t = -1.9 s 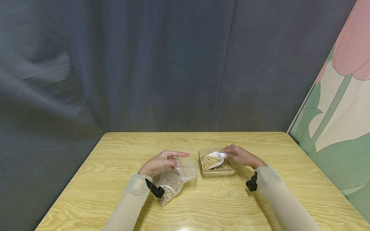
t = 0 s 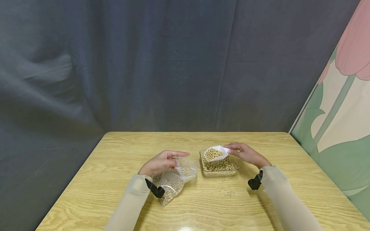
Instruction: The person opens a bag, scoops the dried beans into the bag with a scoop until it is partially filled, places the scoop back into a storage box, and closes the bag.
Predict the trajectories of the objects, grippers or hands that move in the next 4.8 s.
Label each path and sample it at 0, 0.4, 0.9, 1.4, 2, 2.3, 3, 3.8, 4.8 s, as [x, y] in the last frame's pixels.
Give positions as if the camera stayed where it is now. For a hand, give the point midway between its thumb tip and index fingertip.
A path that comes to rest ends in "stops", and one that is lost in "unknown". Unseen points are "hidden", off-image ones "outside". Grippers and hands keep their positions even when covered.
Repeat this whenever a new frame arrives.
white plastic scoop: [216, 153] [215, 151] [209, 151] [203, 153] [199, 158] stops
right hand: [229, 150] [228, 148] [223, 148] [217, 149] [213, 152] stops

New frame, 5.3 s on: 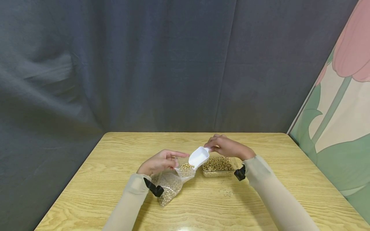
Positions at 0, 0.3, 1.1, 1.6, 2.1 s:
white plastic scoop: [199, 157] [199, 156] [201, 151] [212, 149] [223, 152]
right hand: [211, 150] [212, 149] [215, 145] [225, 144] [235, 146]

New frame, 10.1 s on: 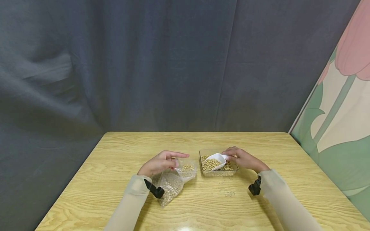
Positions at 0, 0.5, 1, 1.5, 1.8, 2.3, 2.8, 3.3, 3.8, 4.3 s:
white plastic scoop: [215, 162] [215, 161] [216, 160] [216, 159] [216, 157] [214, 154] [210, 152] [206, 153] [202, 155] [200, 157]
right hand: [228, 156] [228, 156] [228, 155] [228, 155] [229, 153] [228, 149] [223, 148] [218, 148] [214, 150] [212, 151]

